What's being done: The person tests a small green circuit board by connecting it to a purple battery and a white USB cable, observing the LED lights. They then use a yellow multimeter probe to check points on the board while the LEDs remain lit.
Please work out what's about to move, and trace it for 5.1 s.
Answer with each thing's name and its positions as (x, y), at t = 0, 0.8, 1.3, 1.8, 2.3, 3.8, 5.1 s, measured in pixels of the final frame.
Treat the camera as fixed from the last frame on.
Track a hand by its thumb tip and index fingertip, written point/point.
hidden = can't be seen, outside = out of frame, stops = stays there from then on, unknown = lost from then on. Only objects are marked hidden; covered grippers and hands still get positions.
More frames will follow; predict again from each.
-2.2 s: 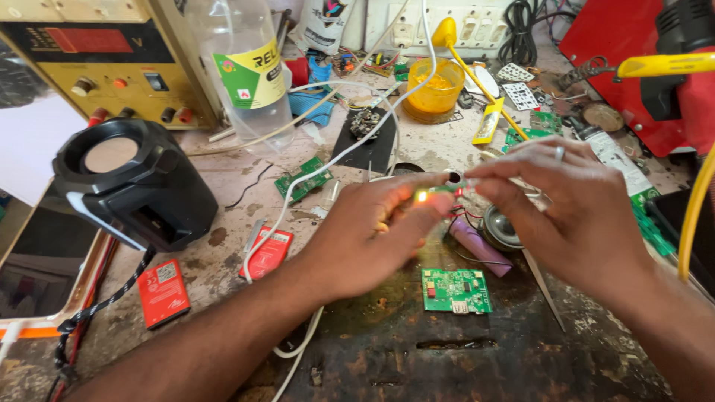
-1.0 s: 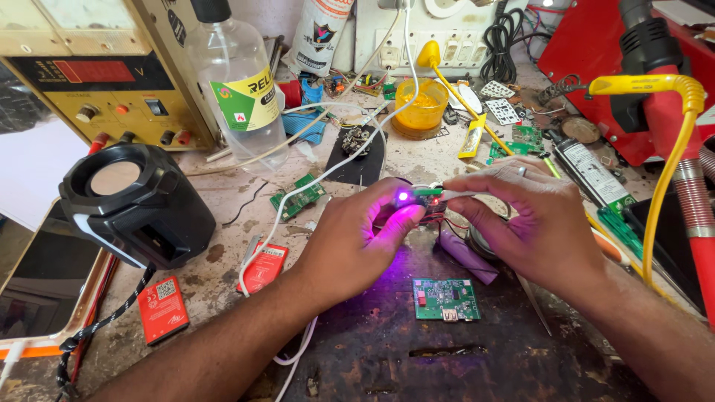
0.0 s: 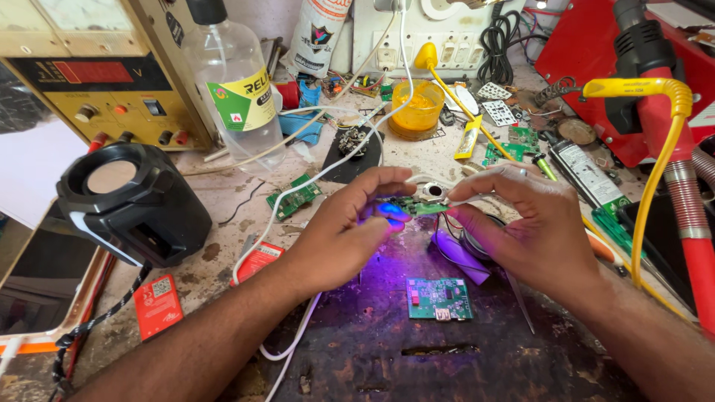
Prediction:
small green circuit board with LEDs: (416, 208) (409, 213) (422, 199) (420, 203) (415, 206) (436, 205) (431, 204)
left hand: (387, 221)/(409, 173) (420, 256)/(402, 152) (404, 243)/(400, 184) (411, 231)/(405, 205) (418, 249)/(412, 175) (419, 247)/(409, 180) (409, 229)/(412, 205)
right hand: (457, 215)/(461, 197) (443, 244)/(442, 222) (450, 231)/(455, 207) (448, 235)/(453, 210) (451, 237)/(449, 213) (441, 250)/(445, 171) (463, 247)/(463, 158)

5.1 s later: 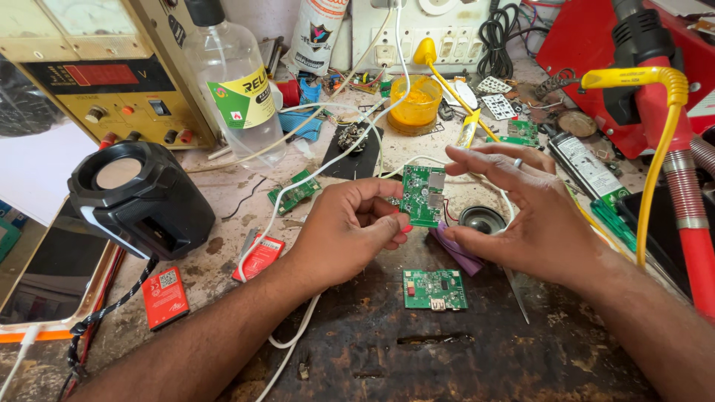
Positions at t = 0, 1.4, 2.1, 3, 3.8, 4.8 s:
left hand: (401, 220)/(405, 197) (408, 222)/(417, 197) (399, 201)/(409, 170) (429, 229)/(427, 166) (424, 215)/(434, 175) (424, 230)/(434, 184)
right hand: (452, 237)/(449, 149) (452, 219)/(441, 163) (441, 229)/(436, 203) (442, 216)/(436, 198) (441, 224)/(431, 202) (443, 213)/(445, 191)

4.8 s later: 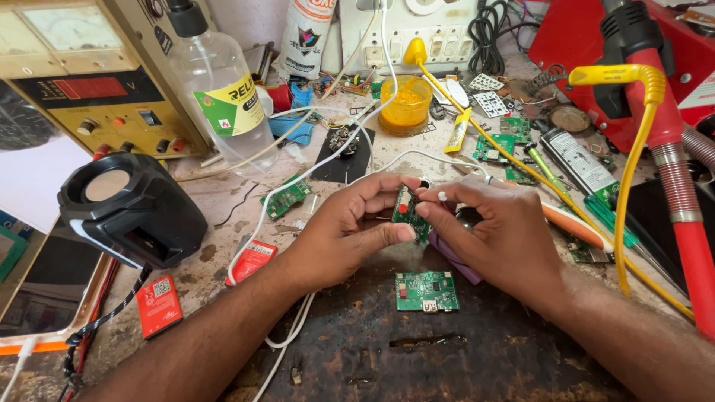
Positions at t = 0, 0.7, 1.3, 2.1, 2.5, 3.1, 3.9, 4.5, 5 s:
small green circuit board with LEDs: (409, 211) (408, 213) (395, 194) (428, 187) (435, 148) (425, 131) (411, 137) (415, 149) (412, 146)
left hand: (408, 234)/(418, 186) (410, 239)/(418, 192) (388, 205)/(397, 168) (407, 188)/(415, 154) (424, 158)/(425, 122) (407, 151)/(405, 111) (408, 147)/(409, 145) (413, 160)/(418, 117) (409, 155)/(415, 109)
right hand: (427, 215)/(429, 193) (424, 219)/(425, 207) (442, 196)/(447, 176) (431, 162)/(438, 177) (442, 127)/(435, 148) (442, 138)/(429, 129) (430, 151)/(421, 146) (443, 128)/(430, 115) (438, 134)/(424, 130)

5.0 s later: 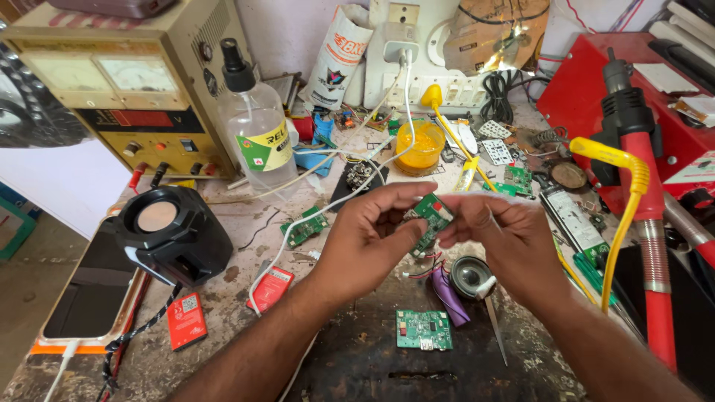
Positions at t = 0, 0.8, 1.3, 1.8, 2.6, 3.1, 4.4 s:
small green circuit board with LEDs: (428, 220) (438, 203) (447, 205) (430, 219) (429, 219) (429, 212) (435, 199)
left hand: (424, 230)/(433, 191) (408, 209)/(424, 180) (437, 242)/(432, 179) (402, 192)/(430, 199) (414, 206)/(415, 209) (411, 203)/(417, 182) (434, 230)/(433, 172)
right hand: (450, 214)/(438, 205) (467, 203)/(460, 195) (475, 205)/(473, 187) (457, 217)/(452, 194) (465, 211)/(444, 212) (462, 214)/(450, 220) (455, 224)/(462, 204)

